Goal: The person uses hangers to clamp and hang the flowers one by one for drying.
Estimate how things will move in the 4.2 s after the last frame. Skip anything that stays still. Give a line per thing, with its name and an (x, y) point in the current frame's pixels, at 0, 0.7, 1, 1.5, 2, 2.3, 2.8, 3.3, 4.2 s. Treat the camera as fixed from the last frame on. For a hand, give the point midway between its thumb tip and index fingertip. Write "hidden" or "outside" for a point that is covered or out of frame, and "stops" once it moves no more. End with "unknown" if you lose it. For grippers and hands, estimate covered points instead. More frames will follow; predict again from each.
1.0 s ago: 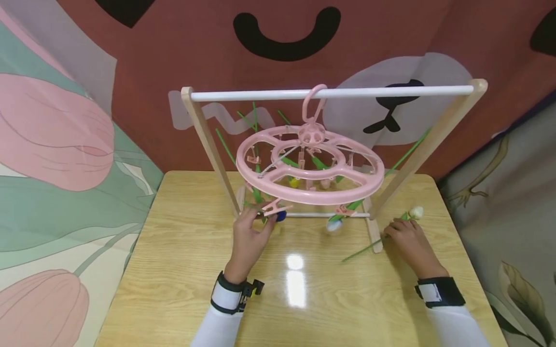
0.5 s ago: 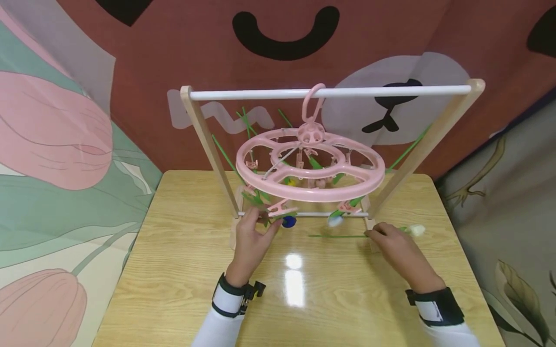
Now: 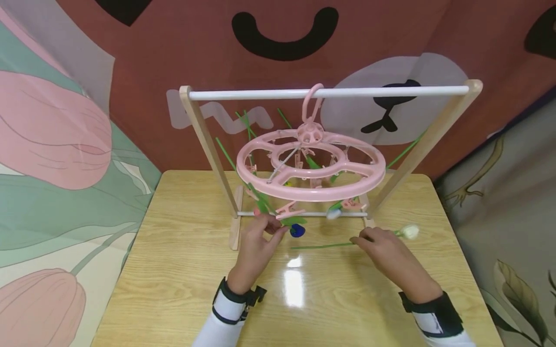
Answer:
white tulip with green stem: (358, 242) (345, 241) (335, 242) (326, 237) (318, 233) (307, 235) (298, 240) (304, 250) (313, 258)
left hand: (287, 228) (303, 249) (299, 244) (291, 237) (317, 247) (319, 239) (315, 243) (321, 252) (328, 257)
right hand: (361, 242) (341, 243) (344, 243) (363, 239) (353, 244) (341, 247) (382, 195) (378, 146) (361, 167)

